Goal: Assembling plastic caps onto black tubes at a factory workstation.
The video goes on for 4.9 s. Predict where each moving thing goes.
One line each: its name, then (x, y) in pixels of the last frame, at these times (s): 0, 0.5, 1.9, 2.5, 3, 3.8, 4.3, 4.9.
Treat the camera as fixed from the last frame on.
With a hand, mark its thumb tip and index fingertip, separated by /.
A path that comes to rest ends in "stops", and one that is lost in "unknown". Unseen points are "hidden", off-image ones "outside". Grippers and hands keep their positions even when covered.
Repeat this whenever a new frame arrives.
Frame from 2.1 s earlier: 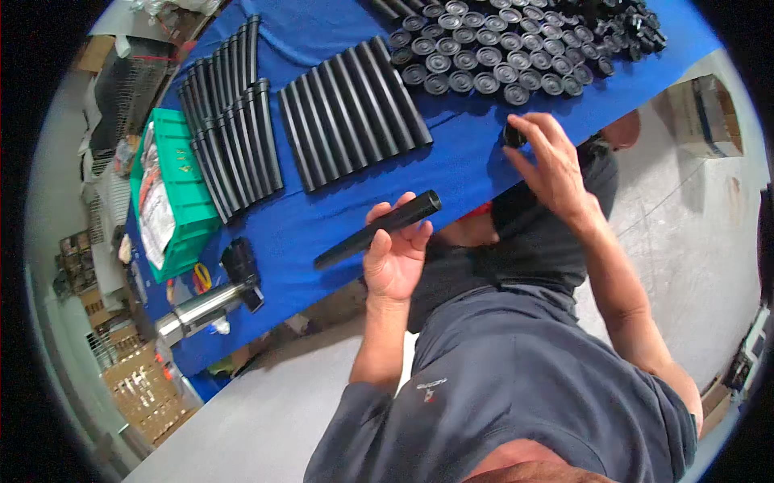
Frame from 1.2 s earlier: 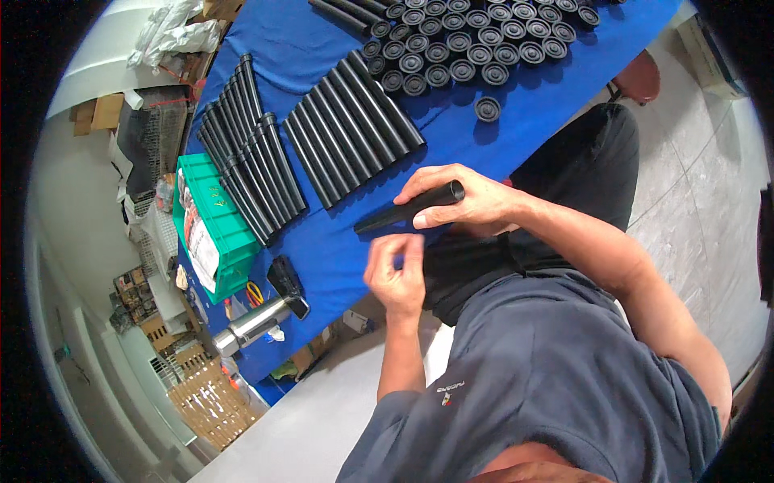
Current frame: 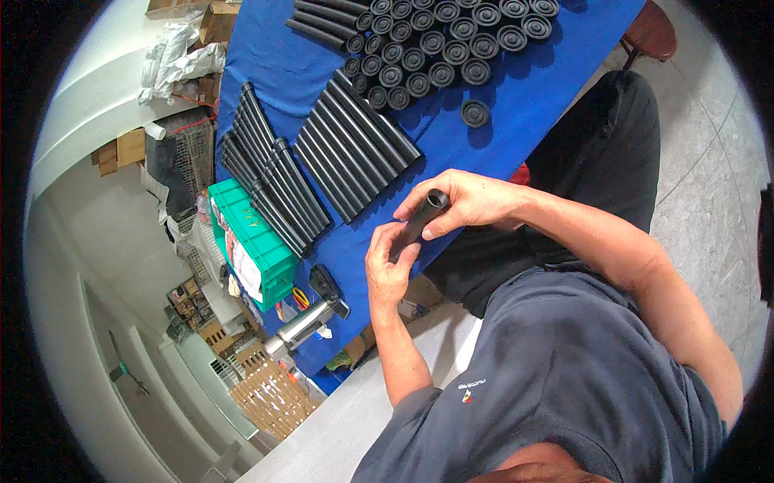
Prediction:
black plastic tube: (417, 222) (362, 255) (409, 231) (405, 225) (406, 226) (399, 240) (389, 228) (391, 226)
round black plastic cap: (474, 114) (474, 114) (474, 114) (474, 114) (474, 114) (474, 114) (482, 121) (445, 194)
left hand: (417, 245)/(401, 226) (382, 254)/(362, 237) (419, 244)/(401, 229) (416, 241)/(397, 223) (400, 239)/(398, 220) (404, 244)/(405, 214) (414, 215)/(404, 196) (418, 212)/(409, 195)
right hand: (425, 237)/(402, 221) (437, 256)/(401, 212) (426, 238)/(405, 223) (419, 230)/(402, 214) (418, 230)/(399, 216) (446, 236)/(446, 194) (500, 128)/(476, 100) (460, 203)/(442, 175)

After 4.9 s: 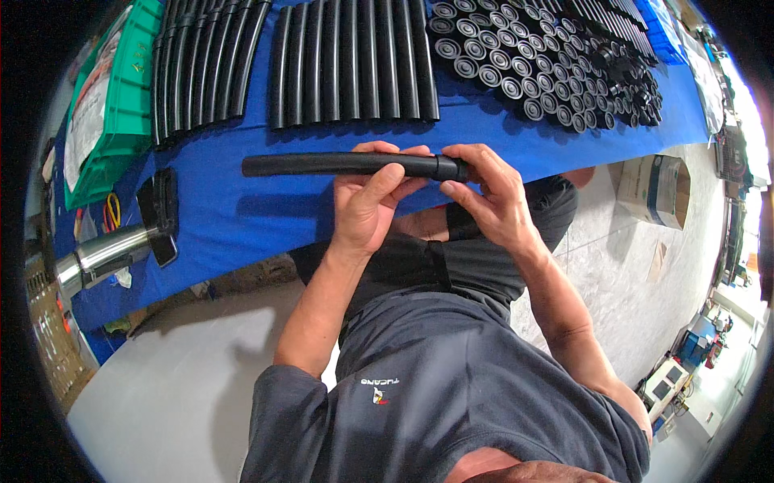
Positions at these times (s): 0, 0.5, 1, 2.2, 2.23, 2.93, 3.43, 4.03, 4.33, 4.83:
black plastic tube: (342, 163) (345, 156) (358, 162) (360, 175) (359, 172) (360, 173) (365, 172) stops
round black plastic cap: (451, 169) (450, 166) (457, 172) (452, 193) (453, 189) (452, 193) (456, 195) (453, 201) (455, 199) (451, 204)
left hand: (395, 167)/(394, 145) (389, 161)/(392, 137) (368, 166)/(371, 145) (364, 185)/(361, 158) (365, 184)/(361, 157) stops
right hand: (447, 186)/(448, 151) (446, 183)/(452, 149) (437, 186)/(441, 155) (426, 205)/(430, 173) (426, 203)/(430, 172) (428, 207)/(430, 177) (427, 208)/(431, 181) (426, 211)/(434, 179) (430, 209)/(432, 183) (426, 217)/(429, 182)

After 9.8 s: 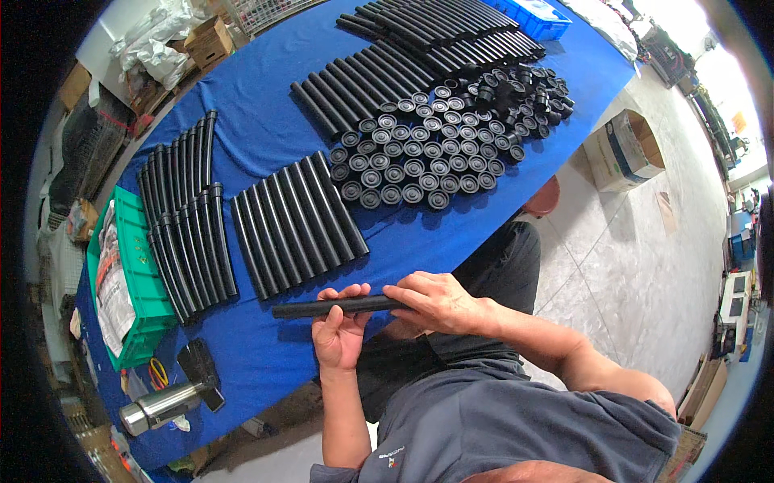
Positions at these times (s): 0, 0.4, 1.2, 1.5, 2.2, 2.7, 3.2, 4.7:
black plastic tube: (342, 307) (346, 306) (376, 314) (386, 326) (160, 180) (152, 199) (154, 198) hidden
round black plastic cap: (408, 302) (421, 300) (444, 280) (424, 295) (163, 133) (149, 162) (151, 162) hidden
left hand: (337, 311)/(332, 295) (341, 310)/(337, 292) (315, 338)/(317, 322) (382, 357)/(376, 326) (167, 173)/(156, 173) (169, 174)/(158, 178) (171, 173)/(156, 176) (258, 291)/(245, 273)
right hand: (397, 315)/(388, 292) (403, 313)/(396, 290) (427, 299)/(417, 280) (416, 318)/(399, 300) (414, 264)/(415, 258) (422, 271)/(421, 263) (423, 272)/(422, 265) (407, 258)/(408, 253)

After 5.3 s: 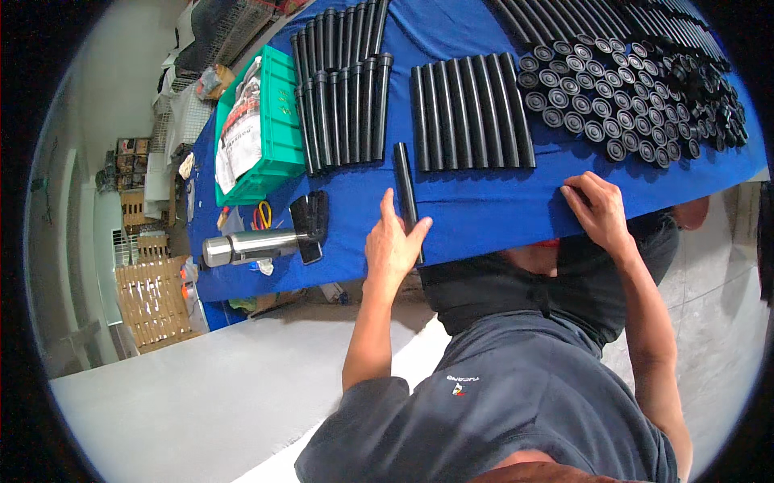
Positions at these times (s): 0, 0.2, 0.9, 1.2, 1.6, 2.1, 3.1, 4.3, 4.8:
black plastic tube: (409, 202) (413, 216) (472, 220) (472, 218) (472, 217) (469, 211) (482, 223) (467, 215) (486, 221)
round black plastic cap: (616, 150) (616, 150) (616, 150) (618, 163) (573, 162) (566, 162) stops
left hand: (421, 223)/(386, 189) (423, 223)/(385, 194) (473, 225)/(474, 200) (474, 221)/(479, 195) (474, 221)/(481, 193) (468, 216)/(477, 192) (464, 246)/(458, 223) (444, 213)/(457, 218) (466, 227)/(461, 203)
right hand: (567, 191)/(570, 187) (568, 190)/(572, 187) (601, 175)/(610, 155) (609, 176)/(617, 161) (570, 178)/(579, 156) (538, 217)/(536, 182) (507, 239)/(493, 213) stops

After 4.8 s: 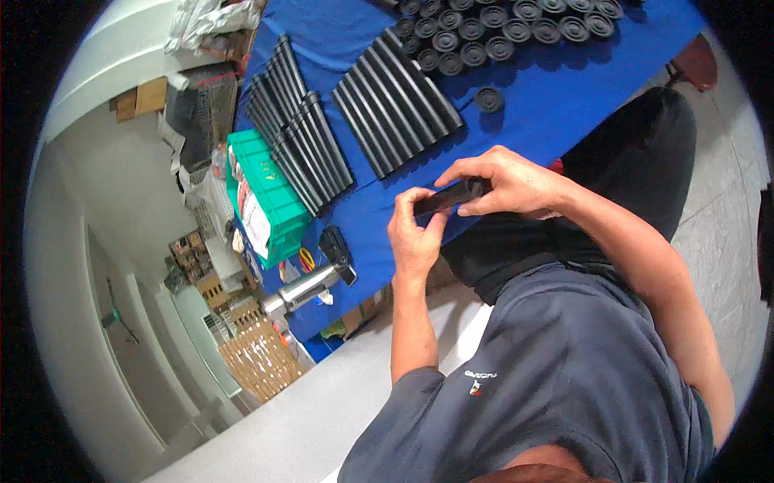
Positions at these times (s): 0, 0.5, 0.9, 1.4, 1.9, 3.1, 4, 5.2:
black plastic tube: (450, 197) (444, 194) (438, 196) (445, 190) (424, 201) (411, 190) (412, 188) (435, 194)
round black plastic cap: (489, 100) (489, 100) (489, 100) (489, 100) (489, 100) (488, 151) (484, 156) (505, 170)
left hand: (444, 207)/(424, 190) (444, 215)/(431, 190) (436, 211)/(430, 197) (431, 201)/(417, 185) (426, 198)/(439, 176) (447, 177)/(435, 160) (449, 171)/(441, 157) (436, 200)/(435, 179)
right hand: (464, 211)/(444, 185) (461, 205)/(438, 187) (459, 204)/(439, 185) (451, 199)/(447, 179) (469, 215)/(456, 168) (491, 170)/(478, 140) (488, 171)/(473, 143) (495, 192)/(487, 160)

